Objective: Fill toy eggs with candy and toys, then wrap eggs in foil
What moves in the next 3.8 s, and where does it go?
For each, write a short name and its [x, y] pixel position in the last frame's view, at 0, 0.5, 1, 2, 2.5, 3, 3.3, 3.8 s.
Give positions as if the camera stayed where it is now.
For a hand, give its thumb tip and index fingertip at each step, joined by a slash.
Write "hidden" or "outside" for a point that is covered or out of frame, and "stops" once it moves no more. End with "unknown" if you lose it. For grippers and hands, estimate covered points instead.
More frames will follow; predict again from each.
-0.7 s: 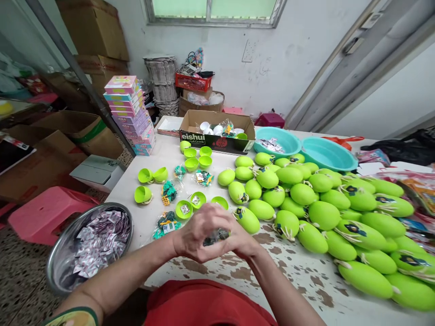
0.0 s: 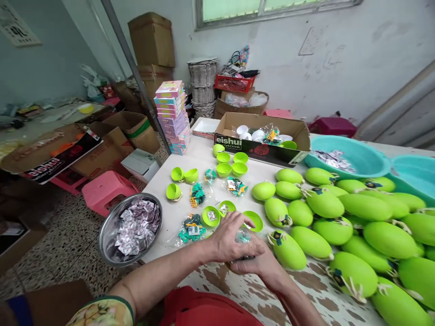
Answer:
bagged teal toy: [242, 239] [258, 251] [281, 292] [300, 308] hidden hidden hidden hidden
green egg bottom half: hidden [244, 254] [263, 290] [310, 321] outside outside outside outside
green egg top half with cord: [174, 192] [182, 189] [252, 241] [260, 279] [281, 309] [289, 307] stops
left hand: [259, 241]/[254, 225] [192, 190]/[188, 189] [234, 214]/[242, 222] [289, 301]/[275, 268] outside/[312, 308] outside/[309, 292] outside/[310, 292] outside/[318, 299]
right hand: [233, 265]/[231, 237] [255, 270]/[250, 239] outside/[266, 270] outside/[287, 275] outside/[305, 304] outside/[324, 300] outside/[330, 299] outside/[325, 302]

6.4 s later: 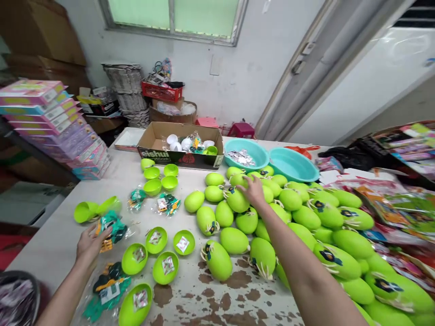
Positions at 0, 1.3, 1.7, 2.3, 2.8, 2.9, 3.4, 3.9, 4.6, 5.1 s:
bagged teal and orange toy: [112, 228] outside outside outside outside outside outside outside [155, 266] [150, 286]
green egg bottom half: [136, 305] [136, 305] [136, 305] [136, 305] outside outside outside outside [157, 282] [155, 299]
green egg top half with cord: [109, 207] [109, 207] [109, 207] [109, 207] [109, 207] [109, 207] [109, 207] [109, 207] [120, 233] [132, 272]
left hand: [117, 224]/[101, 223] outside/[214, 321] outside outside [133, 319]/[130, 316] outside/[129, 317] outside [132, 296]/[140, 245] [111, 223]/[110, 221] [128, 266]/[139, 244]

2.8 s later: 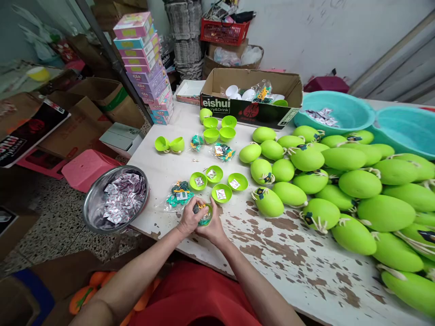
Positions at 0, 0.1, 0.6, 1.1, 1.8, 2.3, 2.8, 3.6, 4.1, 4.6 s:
bagged teal and orange toy: [203, 213] [203, 210] [226, 208] [228, 191] [230, 183] [231, 188] hidden hidden hidden hidden
green egg bottom half: [206, 218] [209, 213] [221, 226] [220, 208] [222, 193] [224, 199] [233, 209] [269, 207] [261, 205] [263, 208]
green egg top half with cord: [177, 145] [177, 145] [177, 145] [177, 145] [184, 164] [209, 177] [230, 191] [245, 195] [236, 203] [239, 199]
left hand: [206, 205]/[203, 204] [207, 207]/[206, 201] [236, 210]/[226, 211] [225, 178]/[224, 153] [179, 153]/[177, 153] [211, 168]/[211, 162] [232, 200]/[240, 182] [253, 212]/[252, 175] [240, 219]/[246, 190] [246, 202]/[239, 182]
right hand: [194, 222]/[208, 195] [196, 227]/[207, 194] [209, 215]/[212, 205] [219, 202]/[218, 189] [222, 187]/[224, 179] [224, 191]/[224, 177] [231, 204]/[228, 182] [259, 219]/[253, 182] [253, 218]/[247, 180] [258, 214]/[246, 178]

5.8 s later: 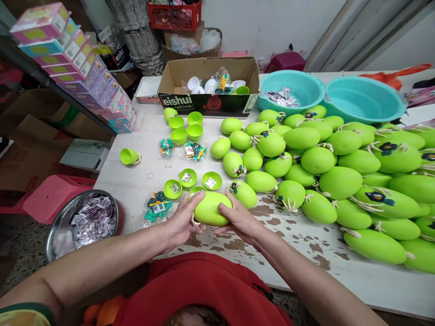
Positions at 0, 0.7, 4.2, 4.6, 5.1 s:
green egg bottom half: [225, 209] [254, 192] [311, 153] stops
green egg top half with cord: [206, 207] [231, 185] [298, 148] stops
bagged teal toy: [166, 147] [166, 147] [205, 221] [202, 200] [206, 209]
green egg bottom half: hidden hidden [197, 197] [204, 202] hidden
left hand: [207, 188]/[205, 193] [240, 183]/[231, 160] [199, 202]/[198, 205] [197, 189]/[195, 189] [199, 196]/[201, 196]
right hand: [217, 202]/[216, 193] [254, 191]/[252, 175] unknown

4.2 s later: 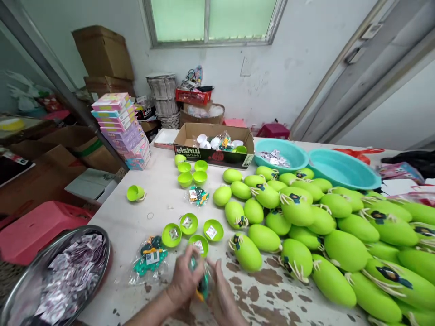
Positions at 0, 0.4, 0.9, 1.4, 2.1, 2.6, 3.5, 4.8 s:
bagged teal toy: [202, 281] [200, 246] [202, 258] [196, 265] [196, 260] [206, 228] [224, 213] [212, 235]
green egg bottom half: [198, 246] [203, 254] hidden hidden hidden hidden [219, 228] [220, 242]
green egg top half with cord: [185, 179] [185, 179] [185, 179] [185, 179] [185, 179] [185, 179] [183, 181] [199, 238]
left hand: [198, 254]/[198, 256] [196, 236]/[194, 236] [200, 246]/[202, 246] [208, 272]/[204, 268] [205, 247]/[205, 240] [224, 252]/[224, 236] [181, 183]/[181, 183] [205, 238]/[205, 226]

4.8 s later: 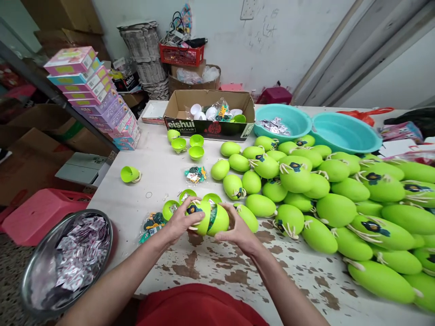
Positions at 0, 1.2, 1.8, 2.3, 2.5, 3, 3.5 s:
green egg bottom half: [220, 220] [226, 232] [230, 235] [236, 232] [241, 234] [240, 250] [241, 237]
green egg top half with cord: [199, 216] [206, 230] [209, 234] [215, 231] [219, 233] [215, 245] [224, 233]
left hand: [205, 216]/[204, 204] [209, 221]/[208, 214] [213, 221]/[212, 218] [216, 234]/[215, 214] [221, 273]/[223, 227] [212, 275]/[215, 225] [222, 238]/[219, 217]
right hand: [213, 237]/[217, 206] [216, 246]/[218, 214] [218, 245]/[222, 219] [227, 251]/[227, 212] [237, 244]/[225, 215] [222, 297]/[234, 224] [227, 271]/[238, 217]

